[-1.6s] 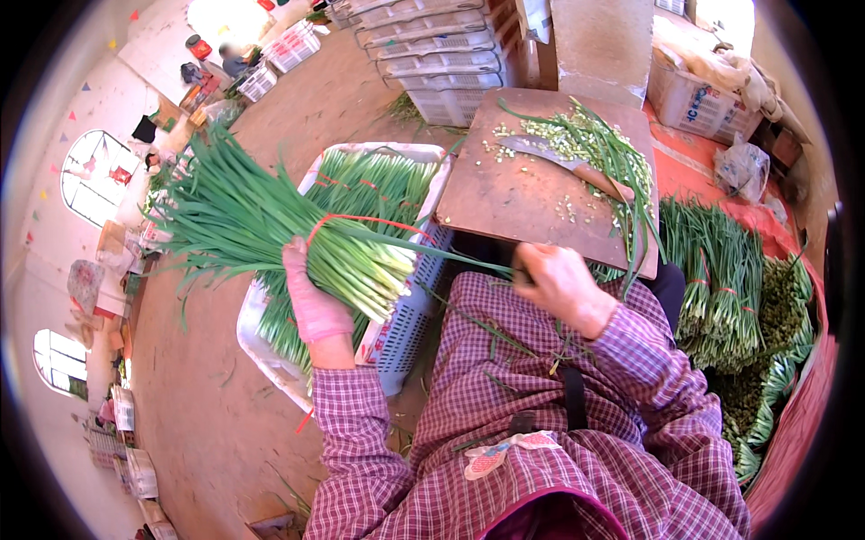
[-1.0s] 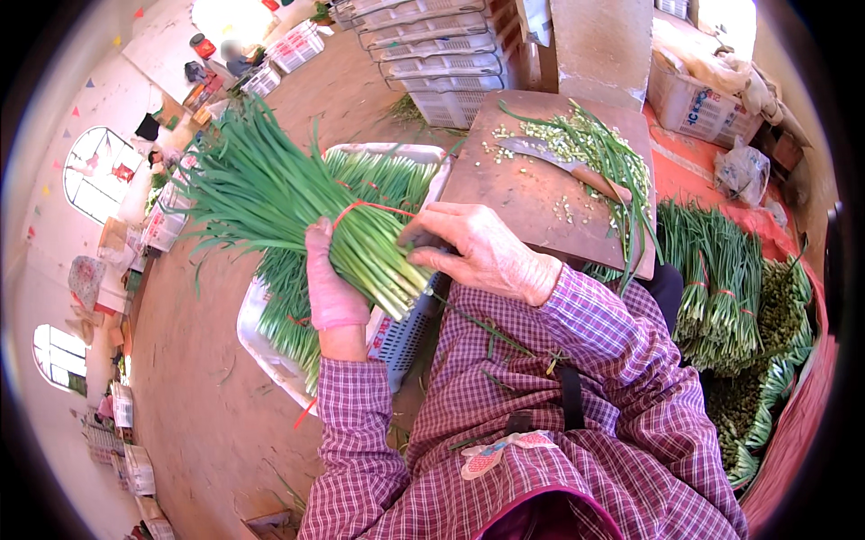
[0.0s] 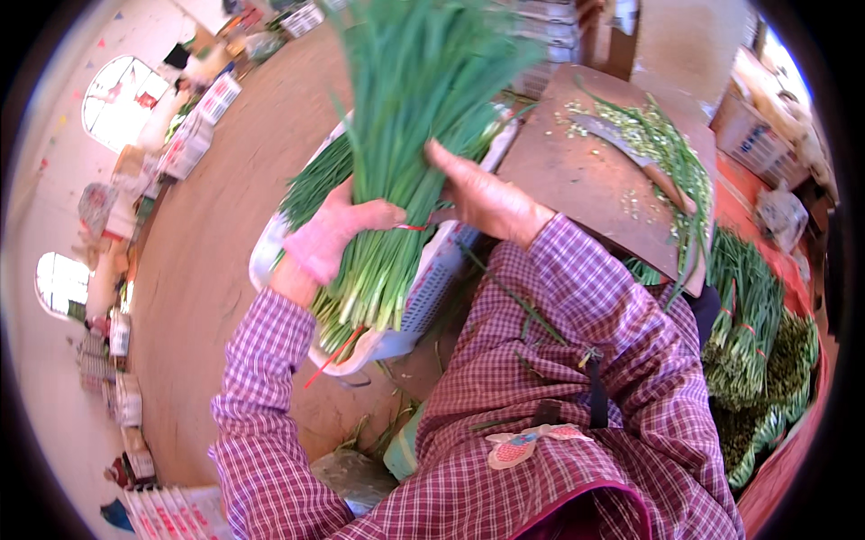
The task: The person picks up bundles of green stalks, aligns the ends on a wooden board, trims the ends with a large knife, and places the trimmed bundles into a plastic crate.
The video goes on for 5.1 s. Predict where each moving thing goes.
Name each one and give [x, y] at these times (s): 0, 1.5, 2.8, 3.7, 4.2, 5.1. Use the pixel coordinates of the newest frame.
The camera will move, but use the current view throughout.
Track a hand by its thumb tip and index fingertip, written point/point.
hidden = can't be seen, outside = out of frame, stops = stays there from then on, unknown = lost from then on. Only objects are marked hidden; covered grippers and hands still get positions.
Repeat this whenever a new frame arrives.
bundle of green stalks with red tie: [399, 155] [348, 223] hidden hidden hidden [412, 191]
bundle of green stalks with red tie: hidden hidden [654, 237] [714, 230] [766, 217] [505, 292]
left hand: [390, 207]/[393, 178] [347, 270]/[326, 243] [454, 193]/[427, 163] [449, 201]/[418, 168] [678, 238]/[736, 194] [491, 320]/[521, 247]
right hand: [429, 149]/[404, 162] [384, 223]/[398, 232] [644, 261]/[647, 273] [718, 239]/[713, 247] [777, 221]/[762, 231] [654, 266]/[637, 279]

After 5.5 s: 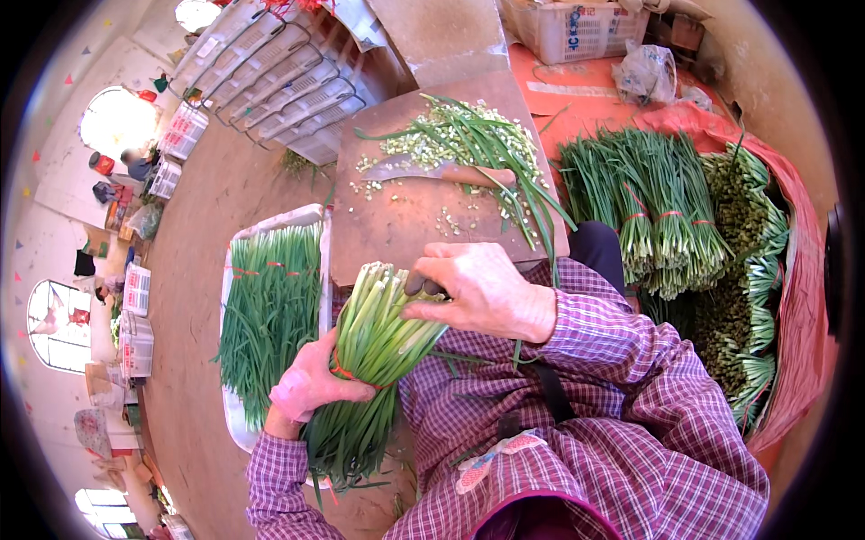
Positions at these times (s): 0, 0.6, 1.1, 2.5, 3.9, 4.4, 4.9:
bundle of green stalks with red tie: [365, 375] [328, 314] [353, 289] [326, 297] [321, 313] stops
large knife with wooden handle: [441, 171] [437, 171] [435, 164] [435, 177] [438, 237] [423, 224] [416, 219]
left hand: [371, 393]/[362, 336] [331, 326]/[329, 271] [364, 279]/[349, 228] [415, 254]/[357, 196] [407, 250]/[368, 212] stops
right hand: [413, 303]/[432, 283] [472, 185]/[470, 162] [467, 190]/[468, 167] [517, 250]/[510, 236] [468, 269]/[478, 255] [448, 243]/[462, 238] [442, 245]/[452, 238]

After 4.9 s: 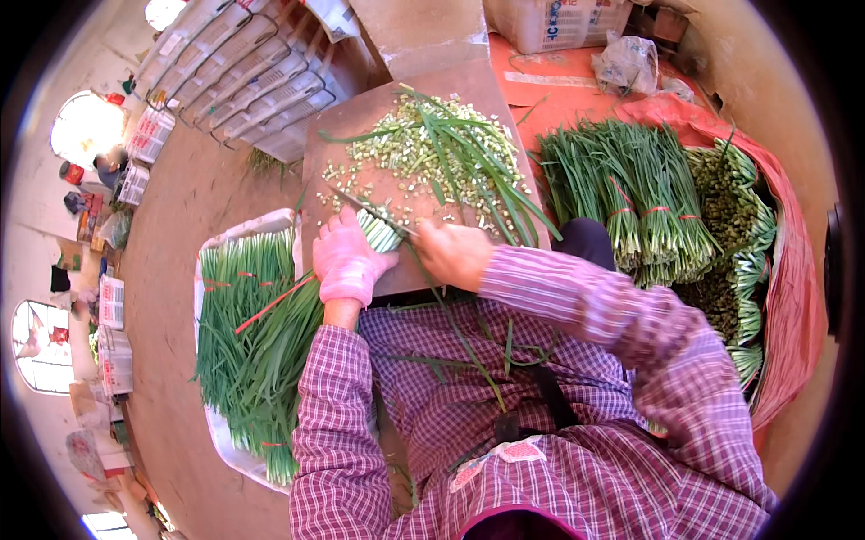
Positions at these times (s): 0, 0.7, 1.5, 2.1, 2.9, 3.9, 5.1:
bundle of green stalks with red tie: [297, 328] [293, 325] [289, 331] [315, 341] [270, 352] [288, 343] [278, 335]
large knife with wooden handle: [392, 224] [383, 221] [420, 168] [399, 173] stops
left hand: [387, 257]/[344, 218] [380, 254]/[335, 216] [375, 258]/[326, 211] [409, 318]/[409, 303] [313, 382]/[327, 336] [323, 382]/[337, 348] [365, 386]/[347, 357]
right hand: [421, 250]/[431, 241] [405, 234]/[409, 232] [439, 174]/[439, 167] [363, 313]/[300, 281] [332, 367]/[321, 295] [412, 305]/[403, 311] [335, 327]/[336, 298]

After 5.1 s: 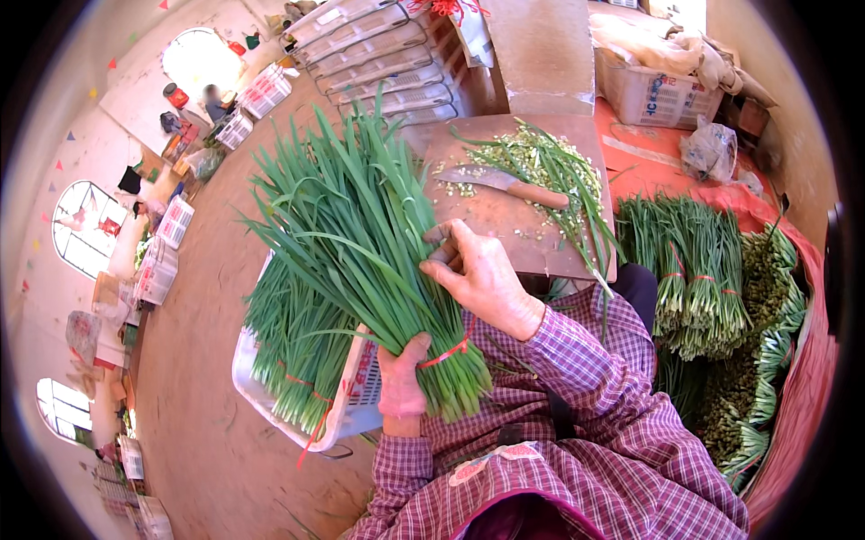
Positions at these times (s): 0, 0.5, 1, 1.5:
bundle of green stalks with red tie: [372, 263] [375, 272] [373, 275] [391, 255]
right hand: [428, 267]/[437, 246] [431, 284]/[438, 273] [465, 301]/[454, 305] [410, 274]/[450, 198]

